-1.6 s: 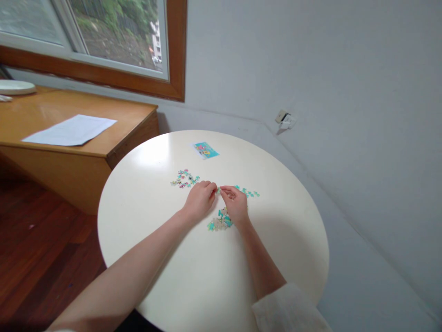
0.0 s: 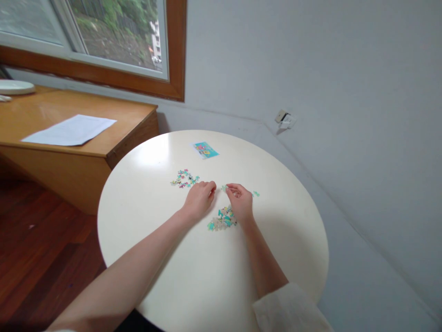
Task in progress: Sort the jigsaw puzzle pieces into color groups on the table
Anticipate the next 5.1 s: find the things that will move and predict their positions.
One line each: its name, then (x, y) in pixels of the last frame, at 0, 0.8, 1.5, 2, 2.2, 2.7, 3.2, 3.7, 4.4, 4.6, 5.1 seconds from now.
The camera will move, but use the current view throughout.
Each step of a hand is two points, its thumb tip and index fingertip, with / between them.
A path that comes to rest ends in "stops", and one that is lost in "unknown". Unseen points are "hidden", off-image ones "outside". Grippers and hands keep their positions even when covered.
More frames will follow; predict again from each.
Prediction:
pale green puzzle piece: (224, 188) (252, 198) (251, 199) hidden hidden hidden hidden hidden hidden hidden hidden
light multicolored puzzle piece: hidden hidden hidden (230, 208) (230, 208) (230, 207) (230, 208) (230, 206) (225, 201) (224, 199) (223, 197)
left hand: (211, 192)/(214, 192) (210, 193)/(214, 193) (211, 193)/(214, 193) (211, 192)/(214, 193) (211, 192)/(214, 193) (211, 192)/(214, 193) (211, 193)/(214, 194) (211, 192)/(214, 194) (222, 202)/(223, 200) (223, 202)/(223, 200) (220, 200)/(221, 199)
right hand: (227, 188)/(226, 186) (256, 197)/(253, 197) (255, 199)/(253, 198) (232, 204)/(234, 204) (230, 209)/(232, 206) (229, 209)/(231, 208) (228, 211)/(232, 208) (227, 207)/(232, 208) (224, 200)/(228, 198) (224, 199)/(226, 196) (224, 197)/(224, 196)

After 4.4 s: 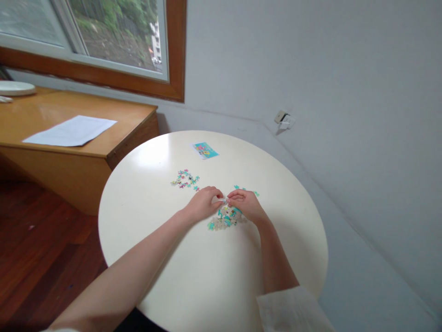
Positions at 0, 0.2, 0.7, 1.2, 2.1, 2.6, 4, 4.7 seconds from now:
light multicolored puzzle piece: (225, 201) (224, 199) (223, 197) (210, 187) (202, 184) (202, 184) hidden hidden
turquoise puzzle piece: hidden hidden hidden hidden (222, 215) (223, 215) (221, 192) (221, 192)
left hand: (222, 202)/(222, 200) (223, 202)/(223, 201) (220, 200)/(221, 199) (206, 188)/(208, 187) (199, 185)/(200, 185) (198, 185)/(200, 183) (221, 190)/(219, 198) (219, 191)/(219, 196)
right hand: (224, 200)/(228, 198) (224, 200)/(226, 197) (223, 197)/(224, 196) (227, 196)/(225, 194) (222, 213)/(222, 210) (222, 214)/(222, 210) (223, 194)/(221, 194) (224, 194)/(222, 191)

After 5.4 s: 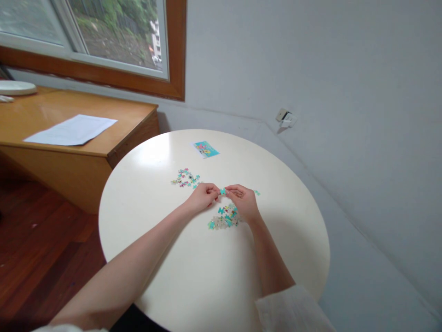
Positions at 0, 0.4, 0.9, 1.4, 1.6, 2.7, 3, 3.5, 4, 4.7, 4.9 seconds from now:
turquoise puzzle piece: (223, 192) (222, 194) (205, 180) (192, 180) (190, 180) (196, 182) (213, 189) (219, 193) (243, 190) (260, 199) (260, 200)
left hand: (220, 193)/(220, 197) (221, 191)/(219, 196) (202, 177)/(203, 183) (195, 177)/(196, 182) (193, 176)/(193, 180) (195, 179)/(194, 185) (211, 185)/(210, 189) (218, 189)/(215, 194) (218, 190)/(217, 195) (214, 187)/(212, 193) (214, 187)/(212, 194)
right hand: (224, 191)/(224, 190) (222, 193)/(223, 192) (224, 193)/(224, 192) (224, 194)/(224, 193) (224, 194)/(223, 193) (219, 200)/(218, 202) (222, 192)/(219, 194) (223, 192)/(221, 198) (245, 185)/(245, 193) (262, 198)/(262, 204) (262, 198)/(262, 205)

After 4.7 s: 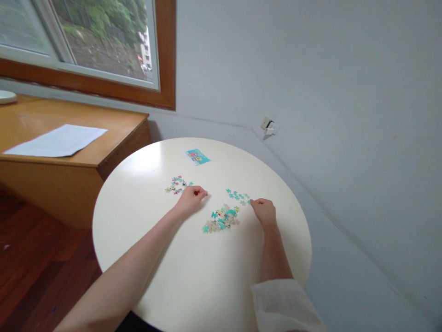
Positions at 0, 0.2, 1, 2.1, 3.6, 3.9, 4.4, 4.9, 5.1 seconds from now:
yellow and black puzzle piece: (219, 213) (219, 213) (219, 213) (217, 214) (215, 205) (201, 201) (193, 202) (188, 200) (186, 199)
left hand: (207, 193)/(205, 199) (207, 193)/(206, 199) (220, 217)/(221, 212) (218, 217)/(217, 212) (210, 203)/(213, 205) (197, 196)/(200, 199) (191, 197)/(192, 200) (186, 197)/(185, 198) (185, 196)/(183, 197)
right hand: (252, 201)/(252, 207) (251, 201)/(252, 207) (244, 195)/(245, 201) (239, 195)/(241, 201) (225, 198)/(227, 203) (222, 203)/(222, 204) (214, 215)/(214, 212) (212, 216)/(211, 213) (213, 214)/(210, 211)

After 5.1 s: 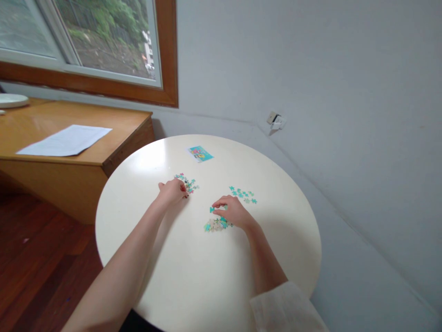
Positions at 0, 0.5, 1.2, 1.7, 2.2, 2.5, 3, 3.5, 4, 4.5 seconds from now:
left hand: (186, 193)/(184, 195) (182, 192)/(182, 192) (184, 189)/(184, 192) (184, 188)/(186, 192) (190, 189)/(186, 193) (189, 189)/(186, 192) (189, 190)/(186, 191) (190, 190)/(187, 191) (193, 190)/(192, 191) (208, 203)/(209, 208)

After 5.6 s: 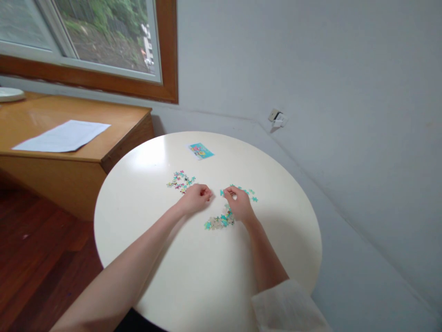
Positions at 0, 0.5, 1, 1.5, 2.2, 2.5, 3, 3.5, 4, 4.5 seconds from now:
turquoise puzzle piece: (222, 193) (238, 197) stops
right hand: (225, 191)/(223, 196) (240, 195)/(239, 200) (240, 195)/(241, 198) (241, 205)/(243, 202) (241, 204)/(241, 204) (241, 207)/(240, 203) (241, 207)/(240, 203) (240, 205)/(241, 203) (241, 206)/(241, 203) (237, 206)/(239, 204)

